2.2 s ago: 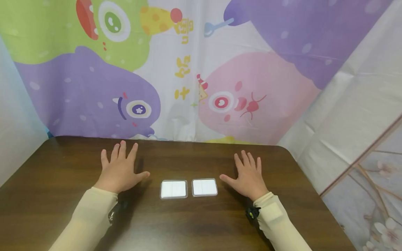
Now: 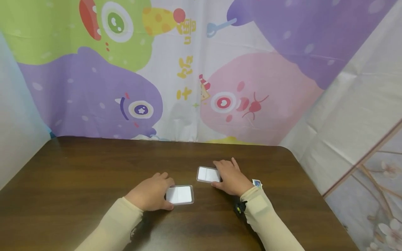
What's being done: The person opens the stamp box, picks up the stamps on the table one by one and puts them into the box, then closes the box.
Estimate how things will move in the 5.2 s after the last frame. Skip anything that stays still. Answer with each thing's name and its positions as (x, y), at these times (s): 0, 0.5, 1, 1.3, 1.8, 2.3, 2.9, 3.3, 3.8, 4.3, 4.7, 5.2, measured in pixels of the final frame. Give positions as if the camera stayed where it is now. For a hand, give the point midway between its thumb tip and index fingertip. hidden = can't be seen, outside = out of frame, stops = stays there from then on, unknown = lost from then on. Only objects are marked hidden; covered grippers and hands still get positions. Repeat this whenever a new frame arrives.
clear plastic lid: (180, 195) (184, 197) (185, 197) (185, 197) (185, 197) (185, 197) (185, 197) (186, 197) (192, 189) (193, 184) (195, 181) (198, 176)
right hand: (209, 170) (189, 187) (189, 190) (189, 192) (189, 193) (189, 193) (189, 193) (190, 193) (194, 185) (195, 182) (197, 178) (200, 174)

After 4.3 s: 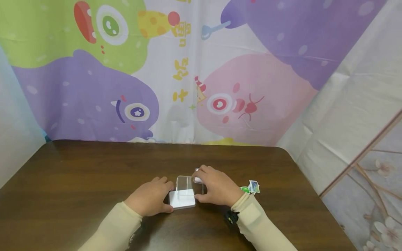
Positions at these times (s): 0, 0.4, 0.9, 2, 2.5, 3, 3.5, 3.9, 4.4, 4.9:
clear plastic lid: (190, 186) (192, 183) (195, 178) (227, 159) (232, 164) (231, 167) stops
right hand: (192, 184) (194, 180) (197, 175) (228, 161) (233, 164) (232, 169) stops

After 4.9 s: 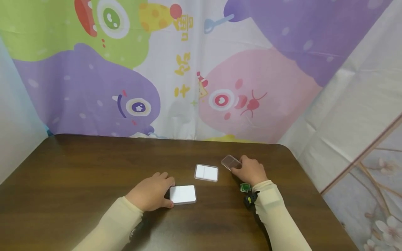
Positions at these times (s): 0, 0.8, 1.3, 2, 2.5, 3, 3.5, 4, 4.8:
left hand: (173, 193) (173, 193) (173, 193) (173, 193) (173, 193) (180, 191) (187, 193) (188, 194) (185, 190)
right hand: (233, 165) (208, 171) stops

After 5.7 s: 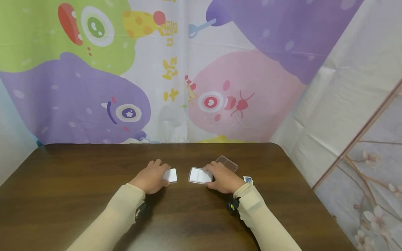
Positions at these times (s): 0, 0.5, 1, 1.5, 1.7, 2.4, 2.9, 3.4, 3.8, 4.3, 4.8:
white stamp box base: (201, 176) (201, 177) (201, 176) (201, 176) (200, 177) (200, 184) (193, 190) (188, 194) stops
clear plastic lid: (201, 176) (201, 176) (201, 175) (201, 175) (200, 176) (200, 183) (193, 189) (188, 194) stops
left hand: (169, 173) (177, 181) (176, 182) (177, 182) (178, 184) (177, 187) (179, 189) (179, 193) stops
right hand: (202, 174) (202, 174) (202, 174) (202, 174) (202, 174) (201, 182) (195, 187) (191, 192) (191, 192) (191, 192) (190, 189)

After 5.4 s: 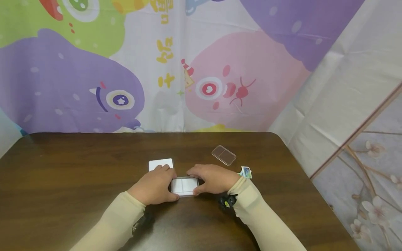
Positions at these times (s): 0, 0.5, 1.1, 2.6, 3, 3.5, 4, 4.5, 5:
clear plastic lid: (185, 185) (189, 184) (198, 157) (200, 150) stops
green stamp: (237, 176) (237, 176) (237, 176) (237, 176) (237, 176) (237, 176) (233, 177) (228, 173) (224, 171)
right hand: (189, 181) (191, 179) (201, 157) (201, 150) (207, 154) (226, 170) (231, 176) (227, 174) (222, 171)

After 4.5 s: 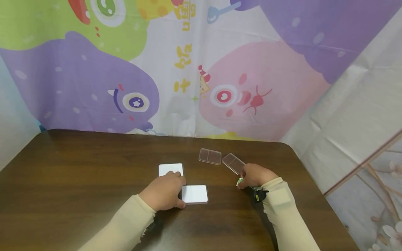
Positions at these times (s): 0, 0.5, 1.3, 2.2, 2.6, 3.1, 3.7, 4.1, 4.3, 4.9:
green stamp: (240, 182) (235, 180) (235, 182) (229, 179) (227, 180) (227, 181) (221, 176) (213, 184) (204, 194) (202, 195)
right hand: (237, 183) (232, 179) (232, 179) (228, 176) (225, 179) (223, 177) (219, 172) (211, 180) (203, 187) (200, 189)

